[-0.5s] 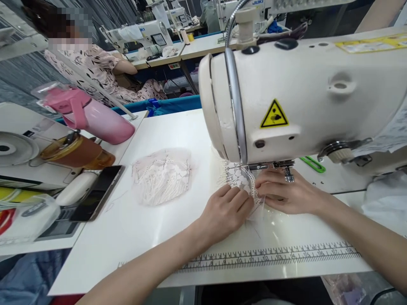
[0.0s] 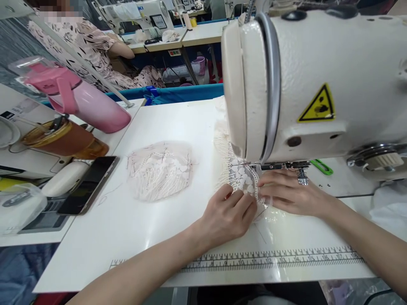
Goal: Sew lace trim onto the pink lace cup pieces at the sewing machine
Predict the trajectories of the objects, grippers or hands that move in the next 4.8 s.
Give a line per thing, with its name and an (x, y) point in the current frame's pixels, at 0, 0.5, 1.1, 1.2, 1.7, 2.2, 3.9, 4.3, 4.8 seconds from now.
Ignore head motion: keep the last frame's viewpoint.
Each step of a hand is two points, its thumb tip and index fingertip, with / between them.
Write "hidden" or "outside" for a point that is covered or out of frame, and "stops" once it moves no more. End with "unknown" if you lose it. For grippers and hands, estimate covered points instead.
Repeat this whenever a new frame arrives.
pink lace cup piece: (242, 185) (244, 186) (246, 186) (246, 185) (247, 182) (242, 180) (240, 172) (237, 170) (238, 169)
left hand: (250, 198)/(249, 208) (254, 204)/(257, 199) (254, 206)/(257, 198) (254, 206)/(257, 197) (257, 203)/(259, 195) (238, 197)/(248, 188) (249, 191)/(256, 178) (238, 188)/(249, 186) (239, 191)/(254, 179)
right hand: (267, 194)/(261, 196) (268, 198)/(259, 196) (267, 196)/(260, 193) (268, 194)/(261, 193) (269, 191)/(261, 188) (260, 193)/(251, 195) (270, 180)/(257, 180) (266, 182)/(253, 182) (260, 187)/(253, 191)

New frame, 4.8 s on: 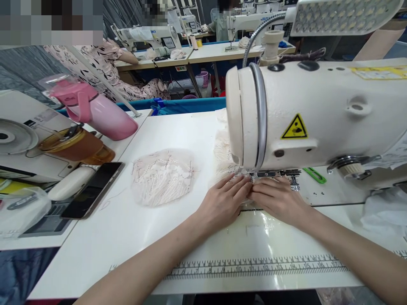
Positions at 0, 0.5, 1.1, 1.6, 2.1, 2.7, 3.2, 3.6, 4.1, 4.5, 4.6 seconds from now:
pink lace cup piece: (238, 176) (237, 175) (236, 175) (237, 177) (237, 176) (233, 168) (232, 168) (231, 167) stops
left hand: (238, 197)/(252, 186) (231, 198)/(247, 183) (244, 199)/(249, 181) (249, 200)/(252, 181) (244, 202)/(253, 187) (240, 194)/(249, 182) (241, 195)/(249, 183) (243, 195)/(250, 182) (246, 195)/(251, 182) stops

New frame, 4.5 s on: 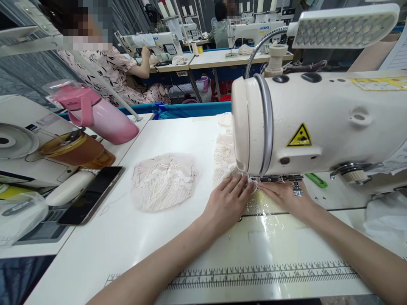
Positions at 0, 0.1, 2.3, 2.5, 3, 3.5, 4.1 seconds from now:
pink lace cup piece: (232, 170) (232, 171) (234, 159) (231, 172) stops
pink lace cup piece: (163, 182) (163, 182) (163, 182) (163, 182) (160, 181) (221, 212) (253, 229)
left hand: (248, 197)/(253, 185) (248, 196)/(253, 184) (242, 166)/(240, 164) (217, 161)/(217, 155) (166, 185)/(171, 186) (236, 220)/(238, 216) (246, 228)/(260, 220)
right hand: (269, 184)/(257, 190) (268, 184)/(257, 189) (271, 191)/(267, 189) (275, 189)/(269, 194) (268, 185)/(264, 182) (269, 180)/(265, 182) (270, 205)/(256, 207)

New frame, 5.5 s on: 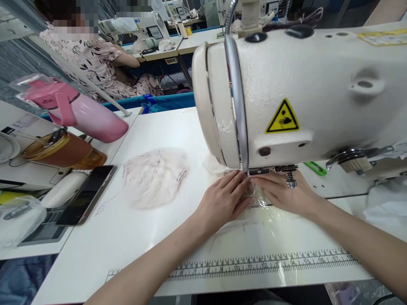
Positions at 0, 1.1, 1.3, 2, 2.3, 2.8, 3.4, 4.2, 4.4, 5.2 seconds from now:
pink lace cup piece: (242, 206) (241, 200) (243, 202) (237, 188) (239, 187) (235, 183) (234, 181) (234, 180) (233, 177) (227, 172)
left hand: (252, 198)/(251, 179) (251, 195)/(250, 178) (252, 196)/(253, 179) (222, 209)/(227, 208) (234, 191)/(241, 195) (240, 198)/(252, 185) (236, 197)/(251, 183) (242, 197)/(251, 181) (239, 198)/(252, 185) (241, 198)/(246, 181)
right hand: (270, 182)/(255, 183) (267, 182)/(254, 184) (268, 182)/(255, 185) (263, 192)/(254, 194) (262, 188)/(254, 189) (262, 189)/(251, 196) (264, 188)/(255, 196) (265, 183)/(258, 190) (265, 183)/(255, 185) (258, 188)/(248, 190)

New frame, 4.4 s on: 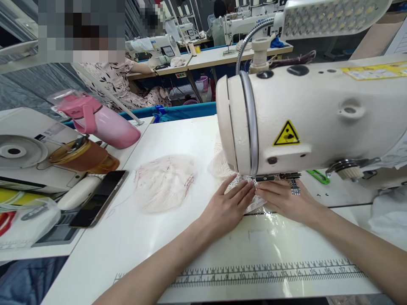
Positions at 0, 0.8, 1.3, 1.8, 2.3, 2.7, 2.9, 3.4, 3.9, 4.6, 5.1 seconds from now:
pink lace cup piece: (239, 183) (234, 178) (233, 177) (234, 178) (232, 175) (230, 173) (230, 174) (231, 182) stops
left hand: (245, 204)/(257, 192) (247, 204)/(251, 187) (250, 203)/(252, 187) (252, 202)/(254, 186) (245, 196)/(250, 196) (242, 192)/(245, 195) (242, 197)/(247, 191) (245, 204)/(239, 213) (246, 209)/(243, 218) (243, 209)/(255, 189) (246, 209)/(255, 189)
right hand: (270, 190)/(260, 192) (263, 195)/(253, 196) (264, 195)/(257, 196) (269, 190)/(260, 194) (264, 192)/(258, 189) (263, 193)/(255, 194) (258, 196)/(254, 195) (255, 212)/(254, 209) (259, 211)/(257, 218) (260, 207)/(253, 214) (262, 206)/(254, 212)

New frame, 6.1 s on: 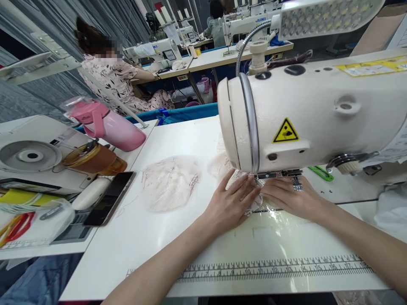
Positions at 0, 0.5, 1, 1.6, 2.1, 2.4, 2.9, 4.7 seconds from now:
pink lace cup piece: (237, 180) (233, 174) (231, 170) (230, 169) (229, 168) stops
left hand: (252, 204)/(260, 190) (248, 198)/(251, 193) (245, 192)/(249, 190) (250, 196)/(257, 184) (251, 194)/(256, 182) (249, 194)/(256, 183) (250, 194)/(255, 181) (191, 189)/(193, 187)
right hand: (269, 191)/(268, 192) (262, 194)/(256, 199) (262, 192)/(254, 196) (264, 185)/(256, 185) (268, 187)/(259, 180) (267, 185)/(258, 180) (263, 190)/(257, 184) (270, 186)/(269, 184)

